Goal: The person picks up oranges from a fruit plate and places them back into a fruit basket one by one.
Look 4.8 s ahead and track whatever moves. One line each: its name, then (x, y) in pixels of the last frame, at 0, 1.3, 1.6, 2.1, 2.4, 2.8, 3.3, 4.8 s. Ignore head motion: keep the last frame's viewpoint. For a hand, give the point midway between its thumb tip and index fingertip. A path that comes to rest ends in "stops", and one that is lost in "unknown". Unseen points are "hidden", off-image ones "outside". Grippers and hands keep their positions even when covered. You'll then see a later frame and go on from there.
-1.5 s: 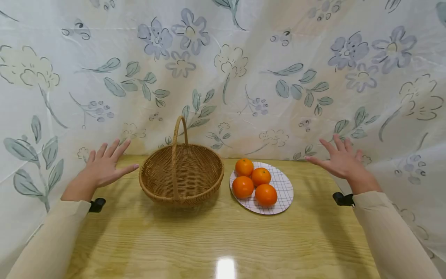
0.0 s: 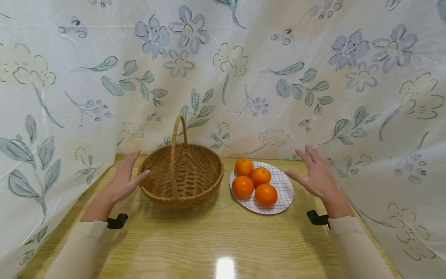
orange: (266, 195) (266, 195) (266, 195) (265, 196) (265, 196) (266, 196) (266, 197) (243, 169)
right hand: (295, 161) (271, 188) (269, 190) (264, 193) (264, 194) (264, 194) (264, 194) (243, 165)

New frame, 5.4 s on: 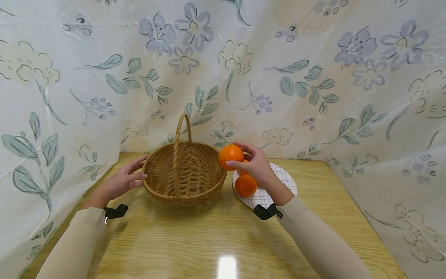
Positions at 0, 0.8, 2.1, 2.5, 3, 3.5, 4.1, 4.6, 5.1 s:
orange: (231, 157) (206, 153) (191, 152) (191, 149) (193, 160) (188, 163) (204, 183) stops
right hand: (231, 152) (208, 145) (181, 144) (179, 147) (177, 152) (174, 154) (178, 152) (196, 146) (224, 145)

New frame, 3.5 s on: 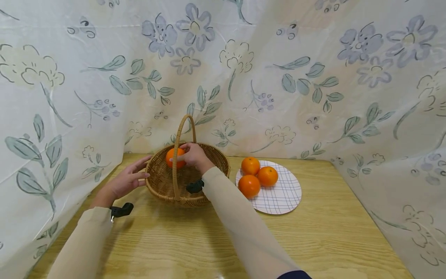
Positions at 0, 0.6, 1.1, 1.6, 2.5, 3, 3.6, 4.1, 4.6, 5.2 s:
orange: (176, 158) (185, 175) stops
right hand: (176, 154) (179, 152) (197, 146) (225, 146) (268, 162) (273, 171) (269, 171) (268, 172) stops

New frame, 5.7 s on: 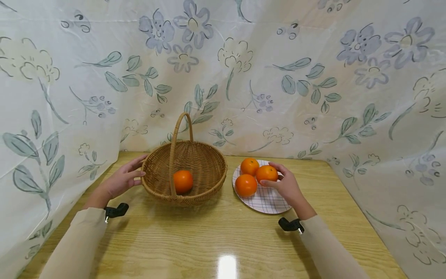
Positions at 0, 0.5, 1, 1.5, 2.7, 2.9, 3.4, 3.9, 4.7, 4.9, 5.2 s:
orange: (267, 176) (267, 171) (261, 168) (247, 169) (215, 158) (211, 156) (197, 151) (189, 151) (177, 151) (174, 153) (171, 155)
right hand: (266, 172) (266, 168) (259, 165) (246, 164) (213, 151) (208, 150) (195, 146) (186, 145) (177, 147) (173, 149) (171, 150)

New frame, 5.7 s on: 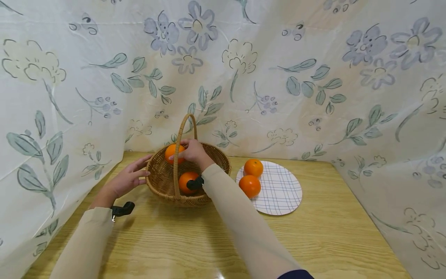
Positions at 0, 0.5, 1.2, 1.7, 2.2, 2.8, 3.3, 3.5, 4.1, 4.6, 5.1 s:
orange: (175, 154) (174, 156) (180, 177) stops
right hand: (175, 150) (174, 153) (185, 149) (203, 147) (217, 148) (237, 156) (252, 165) (256, 170) (256, 182) (250, 184) (248, 184)

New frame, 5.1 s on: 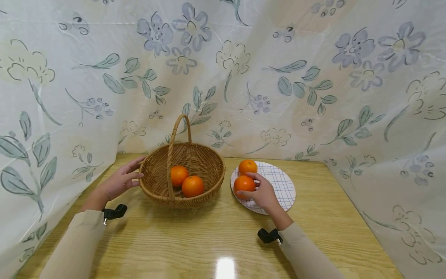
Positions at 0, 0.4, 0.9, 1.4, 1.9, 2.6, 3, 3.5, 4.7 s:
orange: (245, 187) (247, 187) (248, 186) (247, 186) (247, 188) (248, 188) (249, 189) (250, 191) (228, 163)
right hand: (243, 183) (246, 183) (246, 182) (247, 183) (247, 184) (248, 184) (249, 185) (250, 186) (230, 160)

